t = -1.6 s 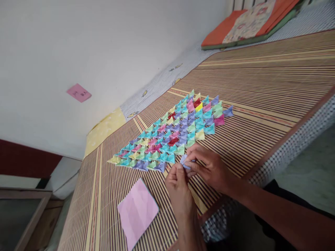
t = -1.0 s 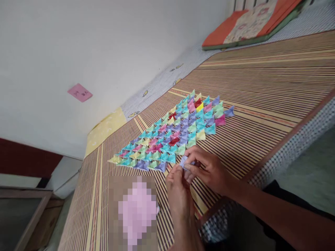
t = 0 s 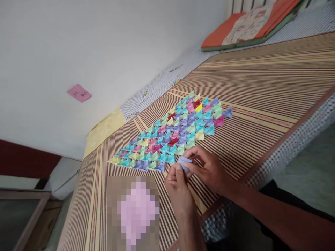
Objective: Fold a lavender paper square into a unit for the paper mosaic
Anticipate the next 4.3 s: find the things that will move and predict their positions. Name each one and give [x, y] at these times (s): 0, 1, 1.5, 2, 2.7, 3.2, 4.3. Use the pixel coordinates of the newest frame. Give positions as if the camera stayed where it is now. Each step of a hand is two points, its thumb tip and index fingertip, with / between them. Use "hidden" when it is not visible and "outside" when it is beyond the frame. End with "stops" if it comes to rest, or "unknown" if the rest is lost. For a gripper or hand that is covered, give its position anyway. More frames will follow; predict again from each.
left hand: [180, 161]/[187, 162] [181, 163]/[188, 167] [188, 162]/[192, 166] [188, 164]/[188, 164] [181, 165]/[175, 158] [181, 166]/[182, 164] [182, 164]/[183, 164]
right hand: [185, 163]/[185, 159] [184, 163]/[183, 164] [187, 159]/[188, 164] [187, 163]/[192, 169] [188, 165]/[187, 171] [188, 163]/[186, 167] [186, 164]/[188, 168]

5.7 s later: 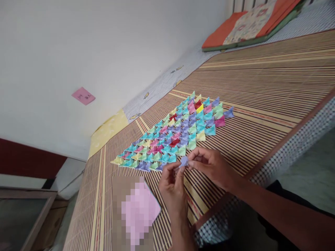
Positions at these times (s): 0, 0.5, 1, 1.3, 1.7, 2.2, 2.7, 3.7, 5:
lavender folded paper: [184, 162] [183, 161] [185, 162] [186, 162] [182, 164] [183, 165] [178, 173] [173, 172] [173, 171]
left hand: [183, 166]/[180, 164] [183, 165]/[181, 168] [182, 165]/[181, 168] [183, 163]/[181, 164] [180, 164]/[184, 173] [176, 165]/[180, 164] [177, 171]/[176, 171] [166, 169]/[170, 166] [168, 169]/[170, 167]
right hand: [188, 162]/[189, 162] [188, 163]/[188, 163] [185, 164]/[186, 166] [186, 162]/[191, 169] [186, 165]/[191, 174] [186, 165]/[191, 173] [184, 172]/[182, 171] [180, 170]/[177, 175] [184, 169]/[181, 173]

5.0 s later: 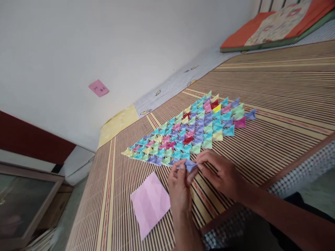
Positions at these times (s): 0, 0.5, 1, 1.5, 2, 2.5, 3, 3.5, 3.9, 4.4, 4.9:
lavender folded paper: [190, 166] [193, 164] [197, 167] [197, 165] [199, 166] [200, 168] [199, 168] [197, 166] [198, 167] [203, 168] [198, 171]
left hand: [185, 162]/[186, 161] [194, 163]/[193, 161] [197, 162]/[198, 161] [198, 162]/[197, 161] [199, 163]/[201, 160] [205, 164]/[204, 159] [188, 161]/[191, 160] [195, 164]/[190, 159] [199, 164]/[195, 157] [198, 163]/[200, 158] [187, 160]/[200, 156]
right hand: [201, 165]/[199, 168] [199, 166]/[196, 168] [199, 166]/[197, 168] [199, 166]/[199, 166] [201, 165]/[198, 165] [201, 169]/[197, 168] [205, 163]/[193, 163] [201, 163]/[201, 168] [206, 160]/[205, 164] [205, 163]/[200, 165] [206, 169]/[195, 169]

